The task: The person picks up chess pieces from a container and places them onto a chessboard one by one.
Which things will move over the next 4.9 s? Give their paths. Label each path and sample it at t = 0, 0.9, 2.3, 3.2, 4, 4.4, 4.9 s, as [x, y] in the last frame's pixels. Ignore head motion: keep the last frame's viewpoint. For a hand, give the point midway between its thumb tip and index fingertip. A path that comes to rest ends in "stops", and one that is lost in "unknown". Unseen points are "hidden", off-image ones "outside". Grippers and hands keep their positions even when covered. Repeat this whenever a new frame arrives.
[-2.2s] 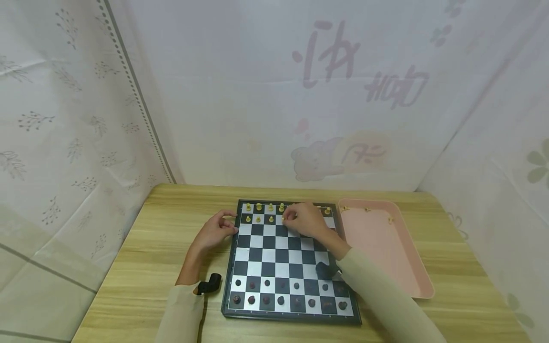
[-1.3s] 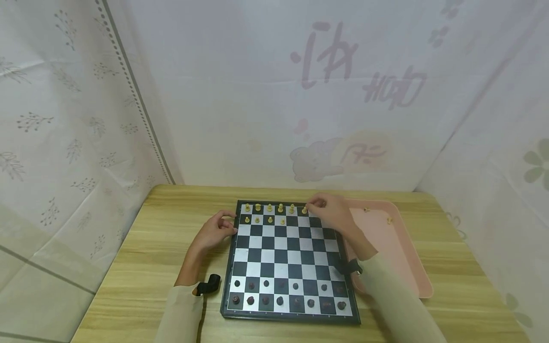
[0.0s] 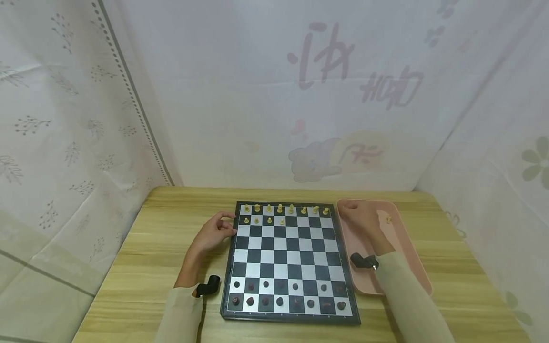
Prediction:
yellow chess pawn: hidden [342, 206] [327, 204] [299, 217] [294, 221] stops
right hand: [353, 212] [352, 209] [339, 205] [308, 217] [304, 222] [318, 210] [348, 202]

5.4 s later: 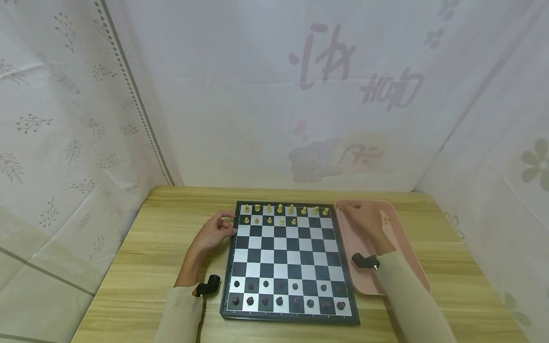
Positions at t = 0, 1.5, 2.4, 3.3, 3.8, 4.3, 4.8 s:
yellow chess pawn: [341, 209] [343, 209] [329, 211] [305, 219] stops
right hand: [354, 211] [355, 210] [342, 210] [315, 220] [317, 220] [352, 204] [375, 207]

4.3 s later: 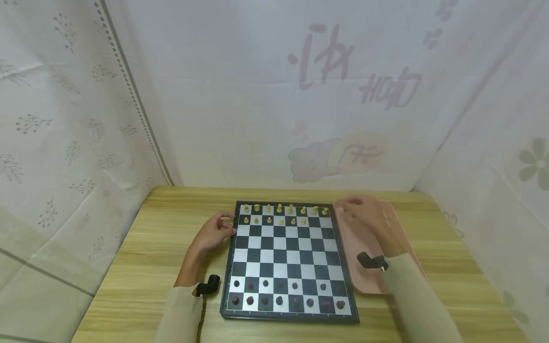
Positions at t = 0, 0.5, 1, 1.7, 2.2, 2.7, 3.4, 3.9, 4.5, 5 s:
yellow chess pawn: hidden hidden hidden [361, 209] [358, 210] [356, 211] [340, 211] [321, 215] [314, 221] [314, 221]
right hand: [352, 204] [374, 207] [375, 213] [372, 212] [370, 211] [368, 210] [352, 208] [332, 217] [327, 220] [352, 209]

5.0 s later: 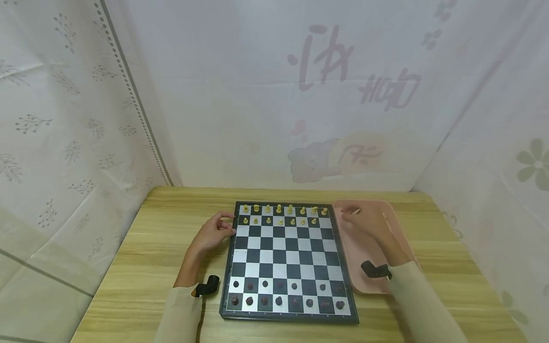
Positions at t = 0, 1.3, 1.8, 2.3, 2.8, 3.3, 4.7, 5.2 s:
yellow chess pawn: hidden [383, 217] [379, 215] [376, 223] [361, 217] hidden hidden hidden
right hand: [352, 210] [394, 214] [393, 215] [389, 221] [373, 212] [381, 214] [372, 213] [370, 214]

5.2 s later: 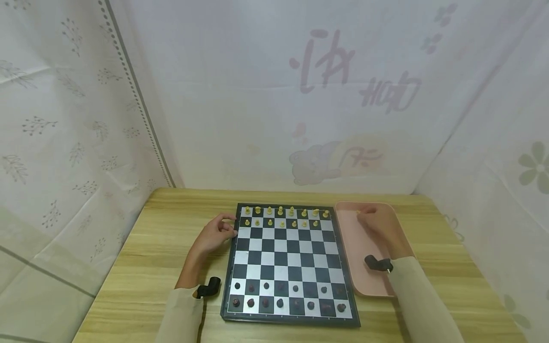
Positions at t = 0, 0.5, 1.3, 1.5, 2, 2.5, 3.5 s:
yellow chess pawn: hidden [358, 212] [352, 214] [350, 212] [341, 213] [338, 213] [328, 222]
right hand: [372, 216] [370, 213] [363, 211] [361, 211] [351, 212] [348, 212] [336, 225]

